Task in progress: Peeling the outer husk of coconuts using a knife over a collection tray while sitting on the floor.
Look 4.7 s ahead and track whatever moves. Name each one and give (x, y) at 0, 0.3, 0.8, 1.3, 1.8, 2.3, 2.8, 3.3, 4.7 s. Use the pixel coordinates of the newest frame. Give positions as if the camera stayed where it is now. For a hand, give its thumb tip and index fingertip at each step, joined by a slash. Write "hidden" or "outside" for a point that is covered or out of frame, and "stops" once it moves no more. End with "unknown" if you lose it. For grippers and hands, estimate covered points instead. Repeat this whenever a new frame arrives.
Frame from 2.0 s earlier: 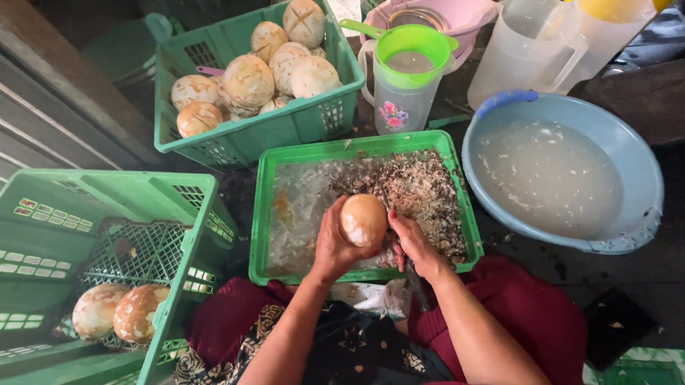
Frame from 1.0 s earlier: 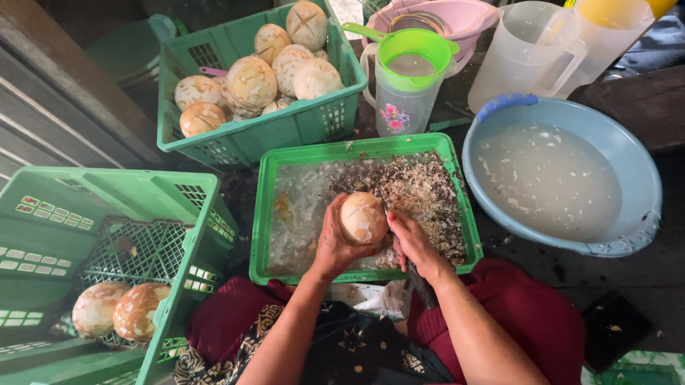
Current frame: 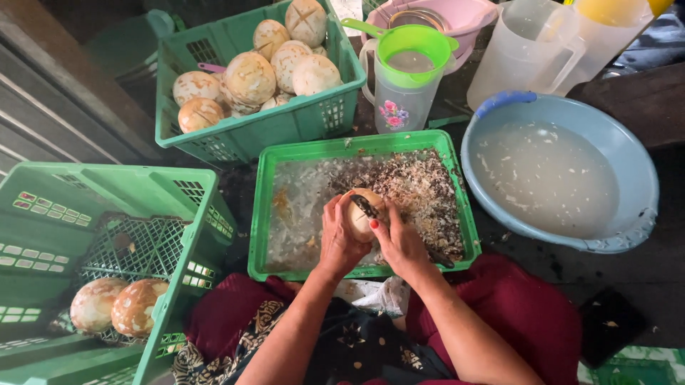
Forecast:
large dark-handled knife: (401, 232) (403, 229) (429, 227) (451, 217) (454, 222) (385, 241) (383, 239) (388, 236) (405, 236)
left hand: (368, 243)/(353, 191) (365, 243)/(356, 193) (368, 239)/(351, 191) (376, 236)/(353, 195) (367, 217)/(355, 199) (371, 241)/(354, 189) (371, 242)/(349, 186) (362, 248)/(351, 182) (371, 247)/(354, 192)
right hand: (369, 220)/(378, 203) (376, 201)/(384, 200) (402, 202)/(408, 196) (445, 213)/(442, 202) (442, 220)/(443, 207) (353, 240)/(365, 203) (354, 233)/(370, 203) (362, 232)/(370, 203) (371, 203)/(373, 207)

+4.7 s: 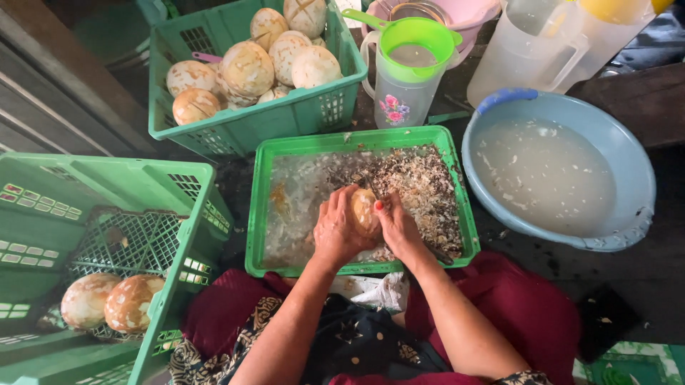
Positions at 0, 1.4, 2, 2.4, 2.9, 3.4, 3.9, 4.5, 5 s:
large dark-handled knife: (408, 233) (467, 231) stops
small thin black peeling knife: hidden (400, 204) (384, 182) (379, 185) (362, 189) (370, 208) (385, 196) (354, 204) (386, 184)
left hand: (373, 245)/(356, 189) (386, 252)/(360, 191) (388, 242)/(367, 194) (387, 248)/(363, 197) (385, 245)/(360, 198) (382, 232)/(367, 194) (384, 243)/(368, 198) (378, 233)/(361, 200) (383, 241)/(368, 196)
right hand: (373, 200)/(375, 204) (402, 218)/(403, 207) (382, 194)/(375, 188) (370, 189)/(367, 189) (361, 200)/(355, 194) (368, 220)/(372, 230) (378, 197)/(390, 181) (357, 216)/(356, 199) (381, 188)/(373, 184)

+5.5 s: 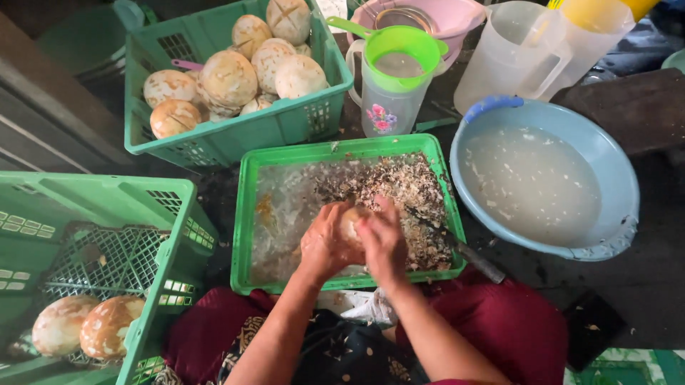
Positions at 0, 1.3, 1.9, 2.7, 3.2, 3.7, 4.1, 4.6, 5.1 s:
small thin black peeling knife: (369, 212) (384, 200) (365, 200) (385, 202) (382, 201) (343, 231) (338, 229) (364, 202) (340, 230)
left hand: (368, 254)/(351, 205) (369, 256)/(342, 200) (369, 249)/(353, 210) (374, 263)/(336, 186) (379, 266)/(338, 203) (357, 252)/(341, 202) (364, 255)/(348, 208) (373, 256)/(354, 204) (366, 244)/(351, 201)
right hand: (357, 220)/(351, 215) (384, 213)/(381, 214) (359, 207)/(362, 211) (379, 206)/(372, 204) (380, 207)/(369, 203) (344, 240)/(347, 241) (344, 243)/(341, 230) (361, 212)/(358, 212) (346, 237)/(345, 221)

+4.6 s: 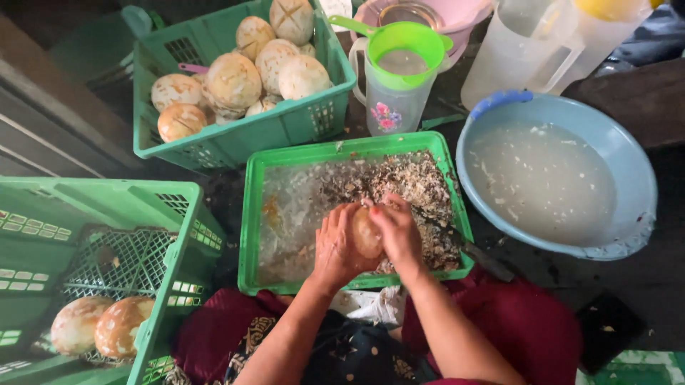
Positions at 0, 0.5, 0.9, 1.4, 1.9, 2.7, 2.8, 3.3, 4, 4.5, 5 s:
small thin black peeling knife: (370, 200) (347, 228) (342, 230) (377, 193) (344, 224) (381, 200) (378, 196) (358, 221) (357, 214) (375, 196) (364, 208)
left hand: (380, 254)/(360, 203) (373, 243)/(357, 200) (373, 245)/(359, 204) (381, 253)/(365, 203) (376, 245)/(358, 200) (385, 262)/(361, 206) (386, 257)/(360, 201) (374, 247)/(362, 207) (376, 255)/(361, 208) (381, 250)/(366, 203) (383, 261)/(357, 207)
right hand: (368, 211)/(365, 211) (353, 236)/(351, 220) (350, 239)/(347, 225) (379, 203)/(372, 203) (354, 230)/(354, 222) (387, 212)/(372, 206) (378, 211)/(373, 207) (357, 234)/(357, 220) (356, 226)/(359, 218) (372, 207)/(375, 204) (369, 226)/(368, 223)

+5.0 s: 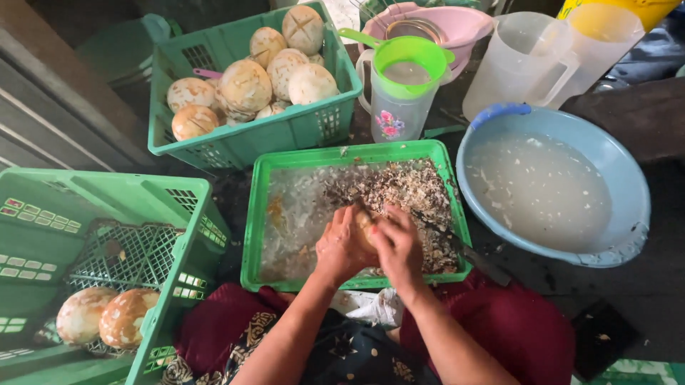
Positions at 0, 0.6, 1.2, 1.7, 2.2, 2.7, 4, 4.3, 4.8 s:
large dark-handled knife: (461, 247) (461, 247) (461, 247) (461, 247) (461, 247) (461, 247) (461, 247) (461, 247) (446, 237)
small thin black peeling knife: (366, 212) (385, 201) (390, 198) (386, 197) (362, 217) (392, 202) (396, 231) hidden hidden
left hand: (384, 264)/(359, 211) (388, 265)/(365, 212) (382, 266)/(369, 210) (386, 262)/(364, 210) (378, 252)/(363, 207) (385, 259)/(366, 207) (376, 241)/(354, 203) stops
right hand: (371, 229)/(370, 226) (379, 213)/(370, 209) (382, 205)/(369, 205) (379, 209)/(373, 203) (358, 224)/(358, 210) (389, 204)/(383, 204) (385, 233)/(392, 234) (430, 226)/(433, 224) (441, 239)/(446, 226)

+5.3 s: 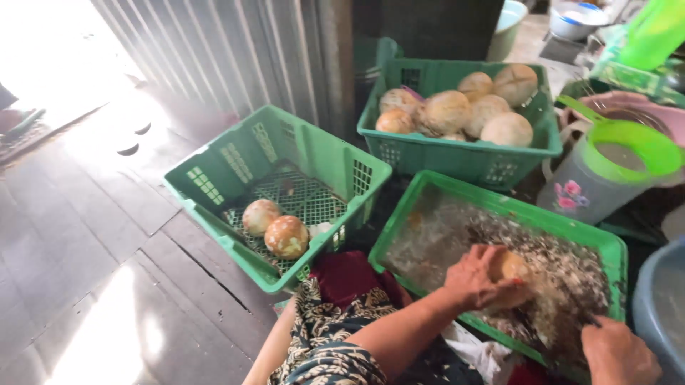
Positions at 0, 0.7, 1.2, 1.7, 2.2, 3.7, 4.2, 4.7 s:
tan coconut: (507, 274) (514, 279) (514, 279) (522, 276) (513, 279) (514, 282) (519, 280) (515, 286)
large dark-handled knife: (605, 334) (575, 354) (554, 313) (555, 311) (552, 309) (563, 312) (606, 343) (616, 356)
left hand: (519, 286)/(503, 248) (545, 317)/(510, 250) (523, 323)/(520, 251) (497, 259)/(521, 252) (519, 319)/(515, 250) (525, 320)/(512, 250) (531, 311)/(510, 249) (530, 305)/(507, 258)
right hand: (592, 329)/(601, 320) (559, 299)/(577, 300) (521, 296)/(540, 278) (521, 285)/(534, 281) (522, 289)/(541, 283) (531, 276)/(542, 281) (585, 312)/(593, 307) (527, 320)/(537, 315)

